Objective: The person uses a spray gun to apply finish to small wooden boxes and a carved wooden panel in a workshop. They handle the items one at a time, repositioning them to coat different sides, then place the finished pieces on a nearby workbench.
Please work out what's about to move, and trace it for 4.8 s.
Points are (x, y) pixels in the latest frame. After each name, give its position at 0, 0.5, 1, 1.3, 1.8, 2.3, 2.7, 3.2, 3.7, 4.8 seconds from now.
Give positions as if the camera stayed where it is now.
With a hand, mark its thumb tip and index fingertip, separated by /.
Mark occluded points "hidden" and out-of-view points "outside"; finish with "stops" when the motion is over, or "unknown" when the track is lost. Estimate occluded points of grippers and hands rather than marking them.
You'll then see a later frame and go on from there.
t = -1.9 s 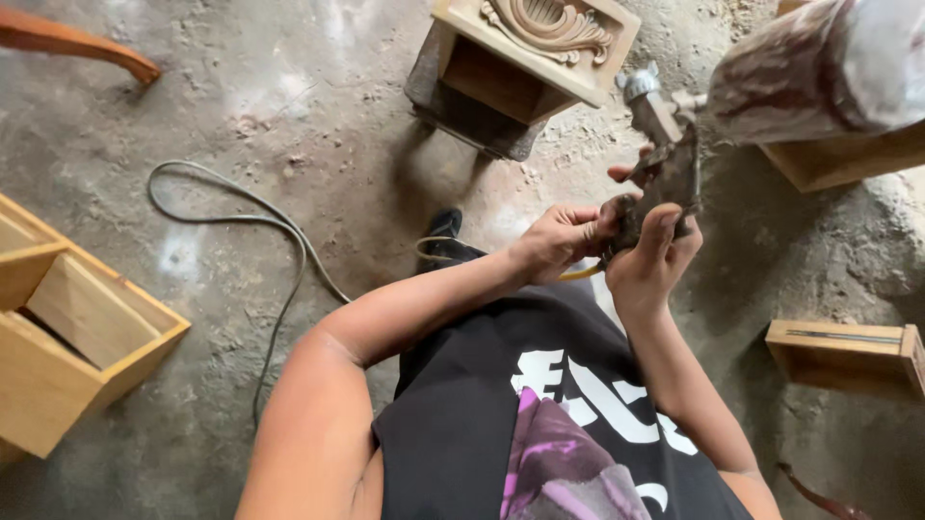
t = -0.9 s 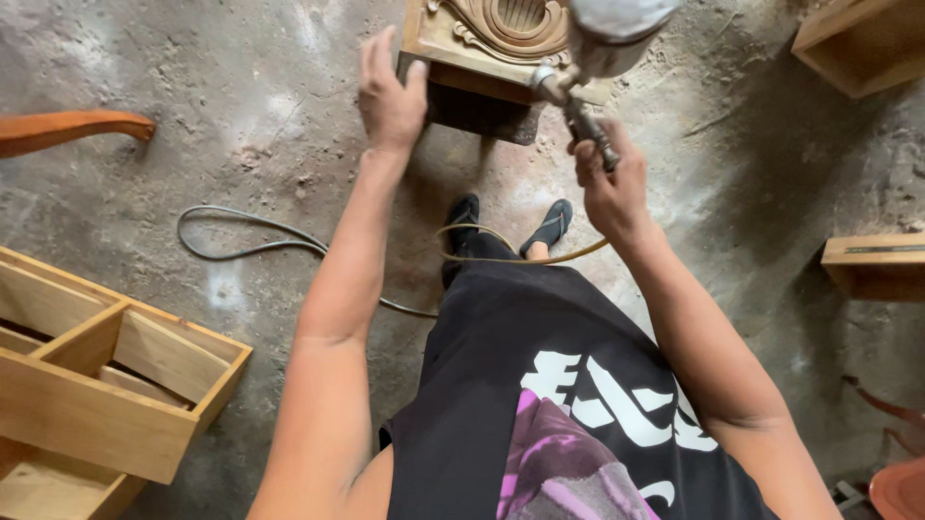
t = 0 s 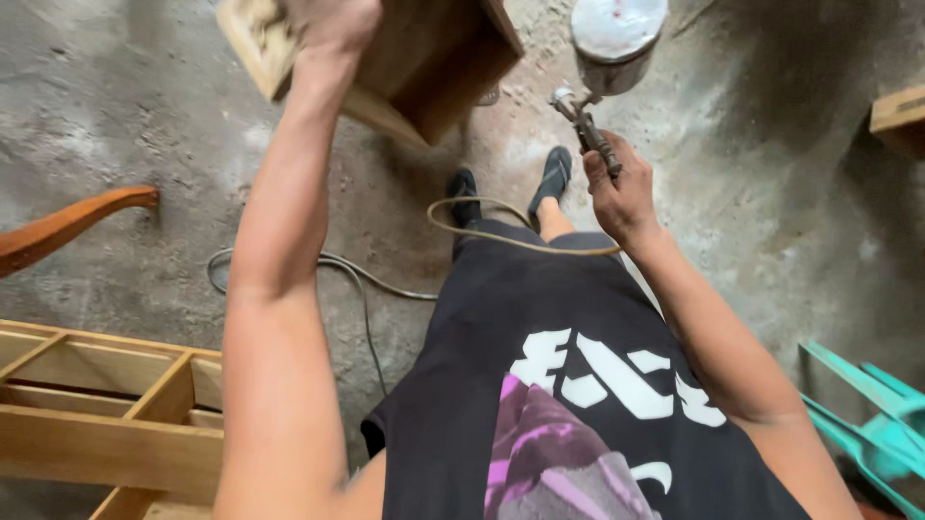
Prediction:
metal spray gun with cup: (590, 101) (514, 150) (428, 113) (425, 191) (610, 96) (559, 53) (513, 141) (678, 167) (603, 131) (586, 133)
wooden drawer with carved front: (387, 58) (385, 119) (381, 146) (364, 134) (376, 132) (383, 172) (391, 170) (420, 54) (421, 70) (428, 35)
long yellowish air hose: (477, 235) (438, 247) (436, 273) (446, 265) (461, 246) (563, 258) (565, 260) (475, 215) (494, 198) (493, 189)
left hand: (354, 16)/(349, 13) (317, 164)/(295, 160) (341, 209)/(340, 223) (342, 207)/(337, 225) (344, 222)/(340, 226) (316, 239)/(287, 219) (328, 229)/(303, 204) (381, 120)/(376, 127) (378, 138)/(359, 129) (378, 89)/(366, 90)
right hand: (587, 161)/(590, 153) (533, 188)/(542, 179) (447, 158)/(463, 142) (468, 224)/(475, 205) (607, 118)/(599, 131) (567, 76)/(562, 96) (556, 188)/(543, 180) (678, 211)/(652, 201) (606, 172)/(613, 159) (605, 184)/(599, 169)

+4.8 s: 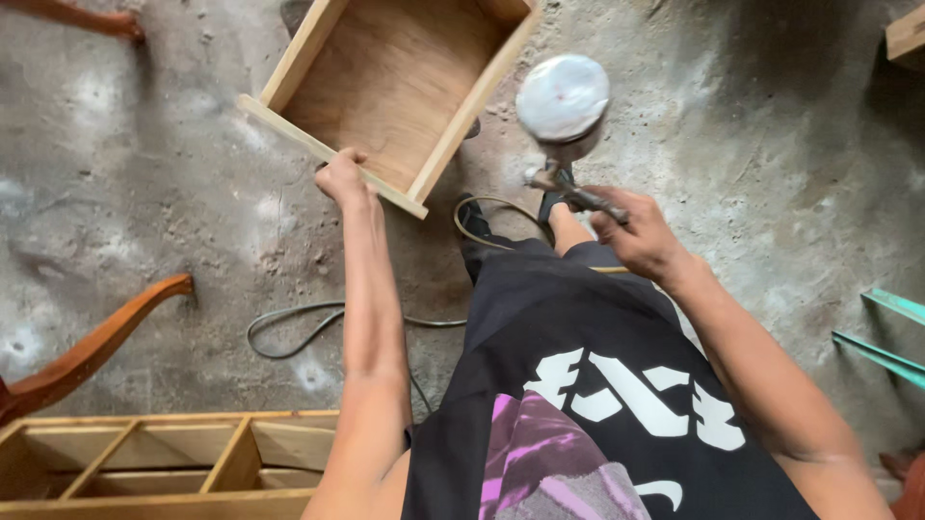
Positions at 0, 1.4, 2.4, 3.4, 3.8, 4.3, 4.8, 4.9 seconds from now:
metal spray gun with cup: (559, 166) (702, 125) outside (565, 210) (617, 181) (554, 131) (478, 93) (466, 80)
wooden drawer with carved front: (393, 87) (449, 53) stops
long yellowish air hose: (480, 240) (695, 315) (703, 336) (520, 307) (580, 338) (504, 282) (446, 255) (439, 243)
left hand: (357, 151)/(346, 154) (670, 255)/(672, 205) (605, 293)/(600, 293) (557, 279)/(554, 277) (616, 298)/(611, 296) (536, 231)/(511, 225) (414, 90)/(379, 121) (424, 76)/(393, 115)
right hand: (589, 215)/(582, 196) (693, 232)/(684, 207) outside (584, 231)/(572, 211) (645, 206)/(627, 189) (589, 149)/(568, 146) (509, 105)/(500, 111) (499, 88)/(494, 99)

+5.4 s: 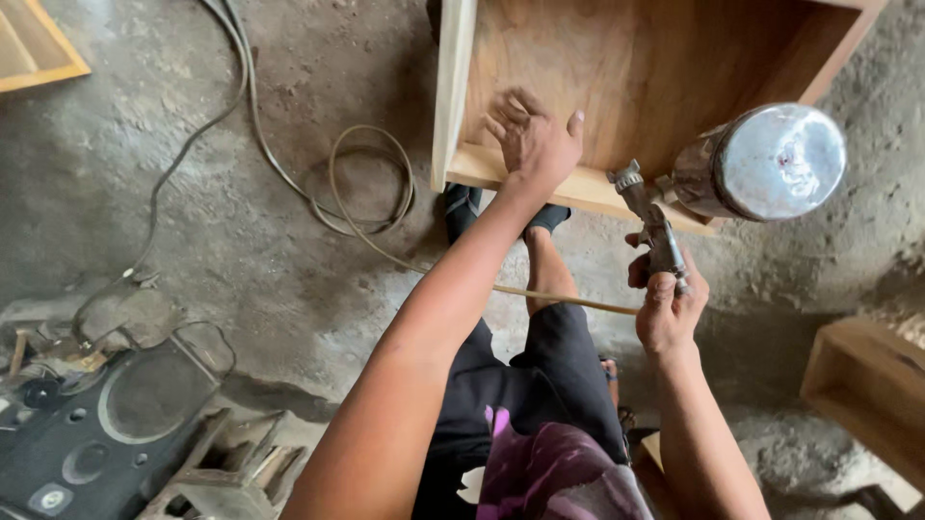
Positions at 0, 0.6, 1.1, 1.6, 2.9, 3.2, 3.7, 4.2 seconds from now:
metal spray gun with cup: (662, 205) (854, 200) (567, 196) (618, 91) (660, 150) (639, 193) (745, 76) (660, 181)
long yellowish air hose: (390, 257) (388, 306) (363, 459) (419, 493) (437, 508) (443, 488) (441, 483) (445, 504)
left hand: (572, 120)/(512, 93) (480, 313)/(473, 304) (466, 466)/(448, 460) outside/(509, 516) outside outside outside outside
right hand: (663, 279)/(638, 241) (848, 324)/(797, 244) (590, 251)/(607, 227) (618, 132)/(659, 115) (675, 193)/(702, 167) (666, 227)/(700, 207) (737, 128)/(775, 121) (682, 232)/(688, 195)

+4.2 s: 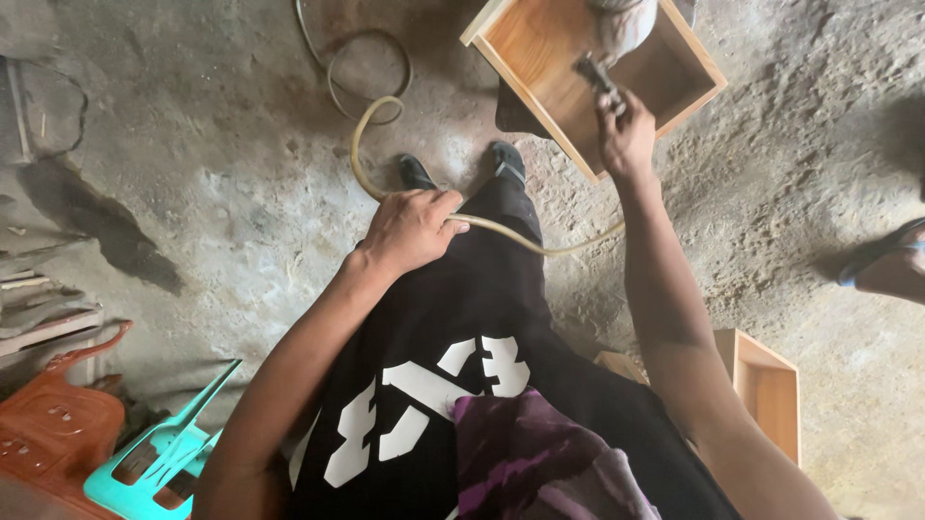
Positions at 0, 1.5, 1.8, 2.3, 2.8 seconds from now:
metal spray gun with cup: (604, 66) (612, 35) (555, 78) (657, 25) (566, 70)
right hand: (601, 94)/(608, 98) (606, 61)/(621, 77) (561, 108)/(579, 111) (643, 29)/(651, 42) (561, 100)/(583, 108)

